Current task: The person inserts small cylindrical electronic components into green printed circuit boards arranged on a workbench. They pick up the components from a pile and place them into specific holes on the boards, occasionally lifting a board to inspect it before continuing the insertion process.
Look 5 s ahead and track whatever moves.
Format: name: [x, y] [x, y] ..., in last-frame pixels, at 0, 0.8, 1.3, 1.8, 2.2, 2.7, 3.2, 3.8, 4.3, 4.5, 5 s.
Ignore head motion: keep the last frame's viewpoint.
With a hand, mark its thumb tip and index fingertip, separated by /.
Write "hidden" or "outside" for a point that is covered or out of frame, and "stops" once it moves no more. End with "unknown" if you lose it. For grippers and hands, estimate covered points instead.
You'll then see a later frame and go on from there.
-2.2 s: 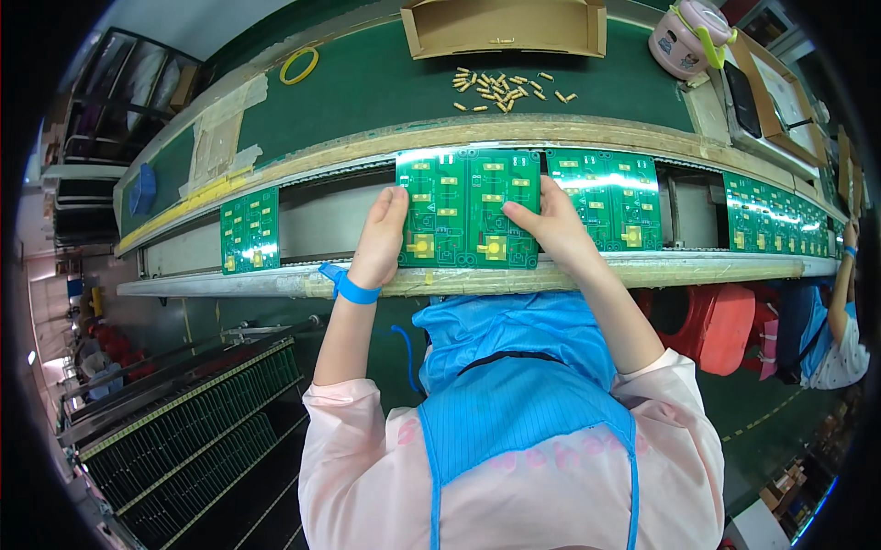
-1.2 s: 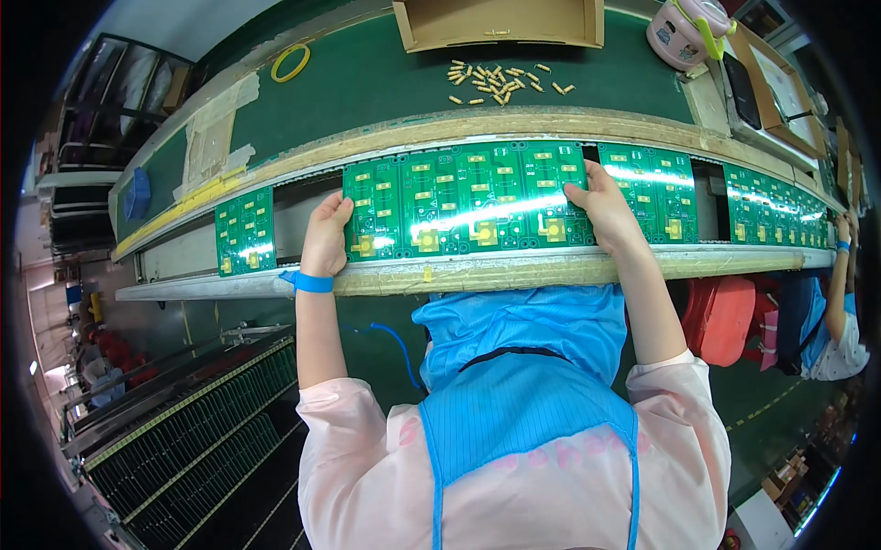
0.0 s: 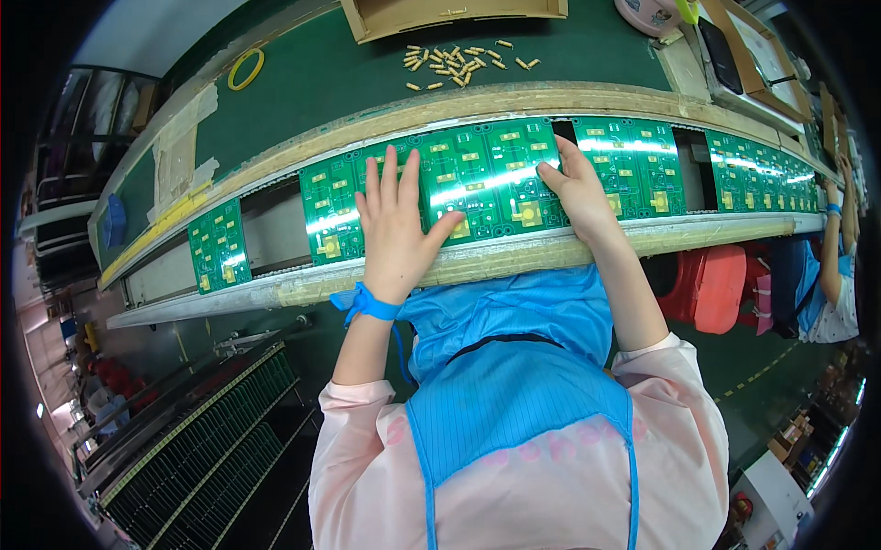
green circuit board: [493, 179] [481, 184] [486, 195] [515, 256] [534, 249] [520, 280] [496, 314] [497, 318] [492, 322] [492, 323] [482, 348]
left hand: [451, 212]/[409, 153] [413, 199]/[430, 175] [435, 228]/[393, 148] [539, 356]/[459, 124] [573, 324]/[518, 150] [548, 305]/[523, 187] [507, 338]/[466, 219] [486, 336]/[471, 265] [490, 343]/[476, 285] [490, 344]/[478, 288] [467, 345]/[438, 286]
right hand: [537, 164]/[539, 139] [536, 162]/[528, 140] [543, 164]/[531, 140] [515, 180]/[480, 183] [513, 184]/[464, 183] [554, 248]/[504, 152] [495, 315]/[451, 192] [482, 344]/[487, 257] [481, 357]/[490, 278] [482, 356]/[492, 282] [453, 361]/[466, 286]

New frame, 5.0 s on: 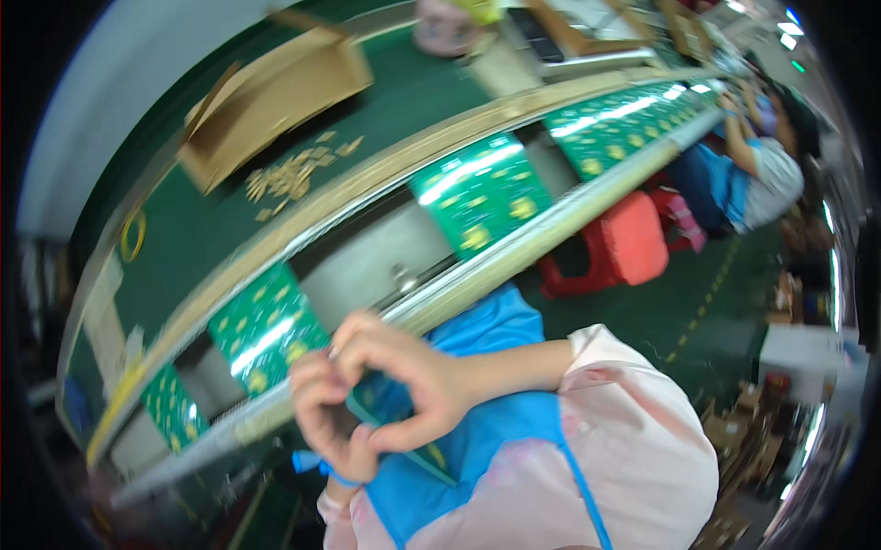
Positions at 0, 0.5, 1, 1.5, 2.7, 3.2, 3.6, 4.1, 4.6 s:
green circuit board: [268, 330] [268, 330] [268, 330] [268, 330] [268, 330] [268, 330] [268, 330] [268, 330] [284, 314]
green circuit board: [392, 423] [407, 426] [358, 432] [279, 393] [244, 342] [236, 349] [234, 348] [234, 352] [212, 370]
green circuit board: [373, 414] [391, 411] [407, 409] [364, 355] [395, 225] [407, 240] [408, 237] [412, 235] [374, 250]
left hand: [378, 426]/[337, 388] [352, 422]/[333, 390] [376, 450]/[302, 383] [231, 443]/[228, 414] [191, 328]/[202, 322] [191, 333]/[199, 339] [183, 333]/[191, 339] [189, 338]/[184, 350] [281, 339]/[233, 325]
right hand: [374, 443]/[353, 382] [369, 438]/[356, 385] [414, 404]/[364, 351] [424, 290]/[412, 260] [418, 152]/[413, 166] [434, 189]/[440, 163] [443, 182]/[453, 152] [457, 184]/[464, 168] [435, 255]/[449, 220]

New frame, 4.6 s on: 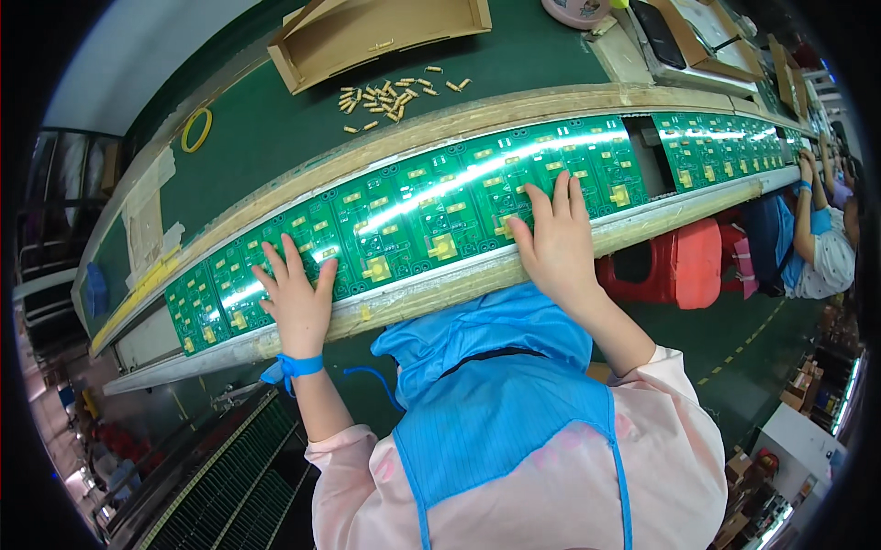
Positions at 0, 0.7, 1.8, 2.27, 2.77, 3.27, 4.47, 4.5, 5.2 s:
small cylindrical component: hidden [495, 70] [611, 144] [614, 150] hidden hidden hidden hidden hidden
small cylindrical component: hidden [371, 126] [525, 143] [550, 138] [545, 143] [548, 142] hidden hidden hidden
small cylindrical component: [464, 84] [464, 84] [464, 84] [464, 84] [455, 86] [462, 76] [603, 134] [603, 135] [595, 137]
left hand: [333, 262]/[285, 237] [358, 136]/[363, 127] [519, 153]/[520, 141] [546, 141]/[546, 134] [537, 148]/[539, 140] [540, 148]/[542, 140] [405, 102]/[402, 88] [399, 105]/[396, 91] [401, 117]/[405, 105]
right hand: [518, 216]/[540, 186] [516, 89]/[499, 74] [624, 150]/[619, 143] [626, 153]/[622, 149] [456, 102]/[440, 80] [465, 86]/[454, 74] [607, 137]/[601, 130] [607, 136]/[601, 129] [605, 142]/[599, 137]

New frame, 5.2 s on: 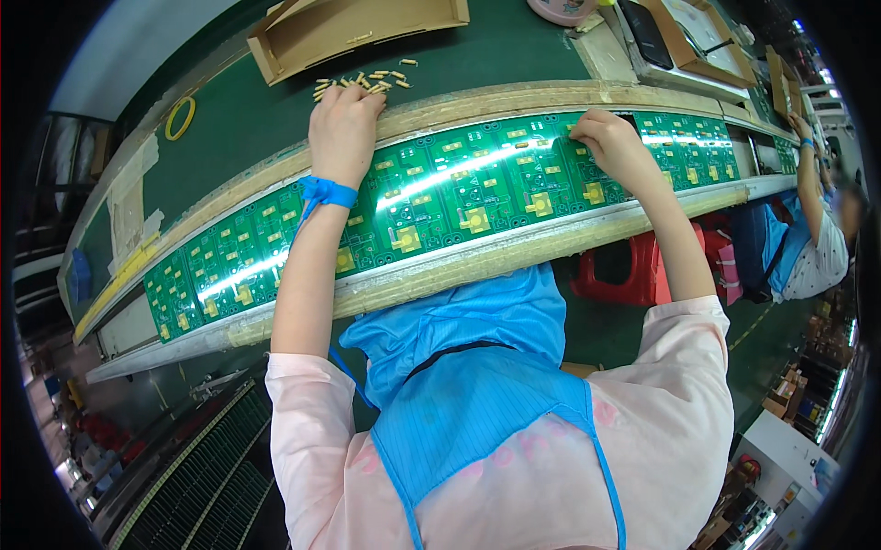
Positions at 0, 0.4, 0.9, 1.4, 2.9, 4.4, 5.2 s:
small cylindrical component: [381, 94] [412, 115] [451, 144] [461, 150] [457, 158] stops
small cylindrical component: [409, 62] [409, 62] [403, 57] [436, 57] [544, 147] hidden hidden
small cylindrical component: hidden hidden hidden hidden hidden [461, 100] [487, 156]
left hand: [374, 109]/[380, 98] [405, 127]/[415, 113] [442, 153]/[444, 141] [455, 158]/[455, 149] [342, 116]/[340, 109] [391, 180]/[396, 170] [380, 167]/[386, 157]
right hand: [583, 139]/[577, 133] [431, 71]/[429, 60] [411, 61]/[403, 52] [447, 56]/[438, 52] [555, 155]/[553, 149] [471, 110]/[459, 104] [500, 158]/[495, 155]

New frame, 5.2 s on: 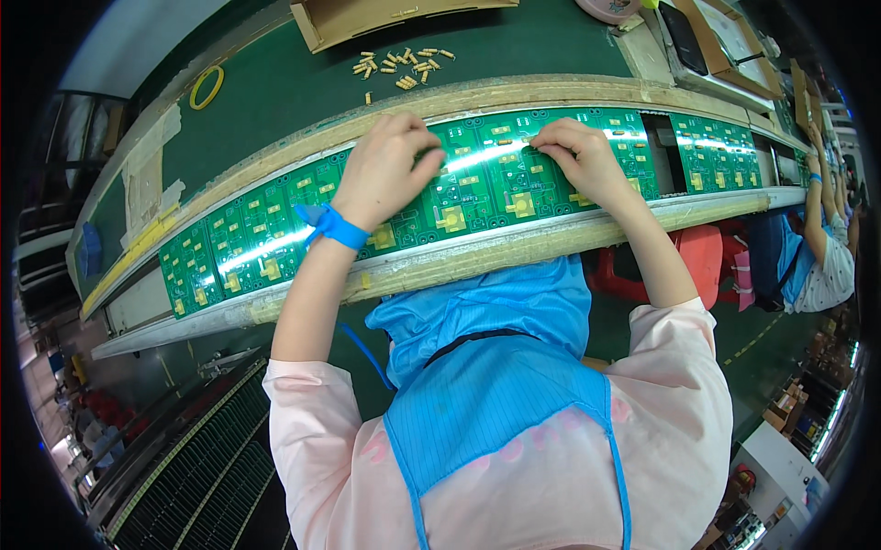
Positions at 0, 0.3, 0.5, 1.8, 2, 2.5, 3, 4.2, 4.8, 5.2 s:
green circuit board: [336, 206] [336, 206] [336, 206] [336, 206] [336, 206] [336, 206] [347, 204] [490, 173] stops
green circuit board: [482, 172] [482, 172] [482, 172] [482, 172] [482, 172] [482, 174] [508, 166] [702, 152] stops
green circuit board: [606, 155] [606, 155] [606, 155] [606, 155] [606, 155] [606, 155] [641, 158] [767, 157] stops
small cylindrical component: hidden hidden hidden hidden hidden hidden hidden [427, 53] [539, 125] [539, 140]
left hand: [423, 146]/[429, 135] [364, 90]/[374, 72] [367, 92]/[372, 79] [462, 163]/[465, 155] [463, 162]/[467, 154] [467, 167]/[468, 157] [420, 163]/[417, 141] [379, 101]/[380, 86] [379, 89]/[371, 85] [365, 93]/[369, 82]
right hand: [543, 146]/[538, 142] [542, 145]/[538, 142] [542, 148]/[537, 144] [518, 186]/[515, 168] [516, 197]/[513, 181] [503, 221]/[499, 203] [478, 253]/[475, 215] [448, 56]/[441, 46] [549, 121]/[540, 115] [550, 148]/[544, 139]

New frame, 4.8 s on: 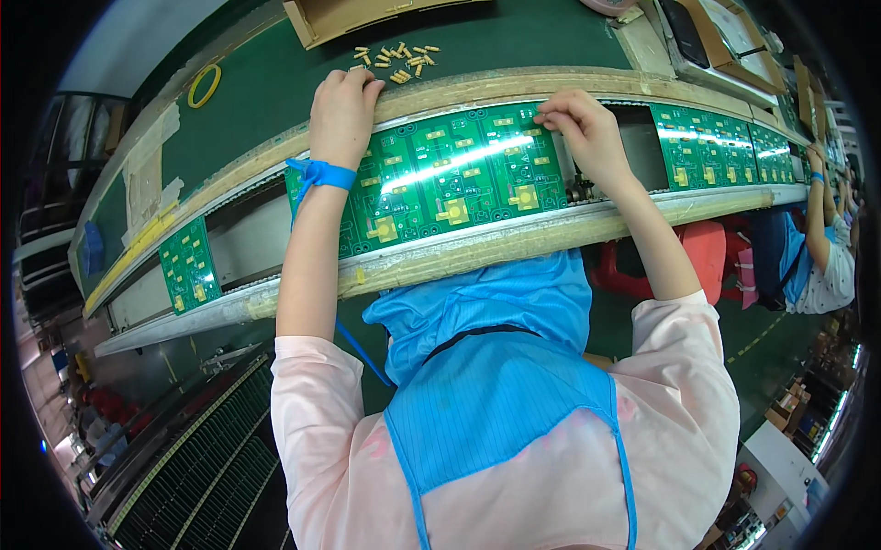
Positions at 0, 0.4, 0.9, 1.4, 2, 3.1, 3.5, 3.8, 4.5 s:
small cylindrical component: [537, 118] [538, 134] [534, 138] [538, 136] [534, 142] hidden hidden hidden hidden
small cylindrical component: hidden [367, 75] [442, 133] [442, 131] [438, 135] [445, 144] stops
small cylindrical component: hidden hidden hidden hidden hidden [489, 84] [512, 138] [502, 124] [501, 128]
left hand: [376, 84]/[368, 80] [361, 88]/[366, 77] [431, 139]/[435, 132] [431, 138]/[435, 130] [425, 139]/[428, 129] [434, 154]/[441, 143] [431, 142]/[439, 138] [402, 90]/[405, 76] [361, 95]/[367, 86]
right hand: [547, 114]/[539, 108] [549, 142]/[543, 133] [550, 144]/[542, 136] [551, 143]/[544, 135] [544, 149]/[542, 143] [502, 83]/[491, 78] [528, 134]/[519, 131] [523, 126]/[514, 123] [517, 131]/[513, 127]

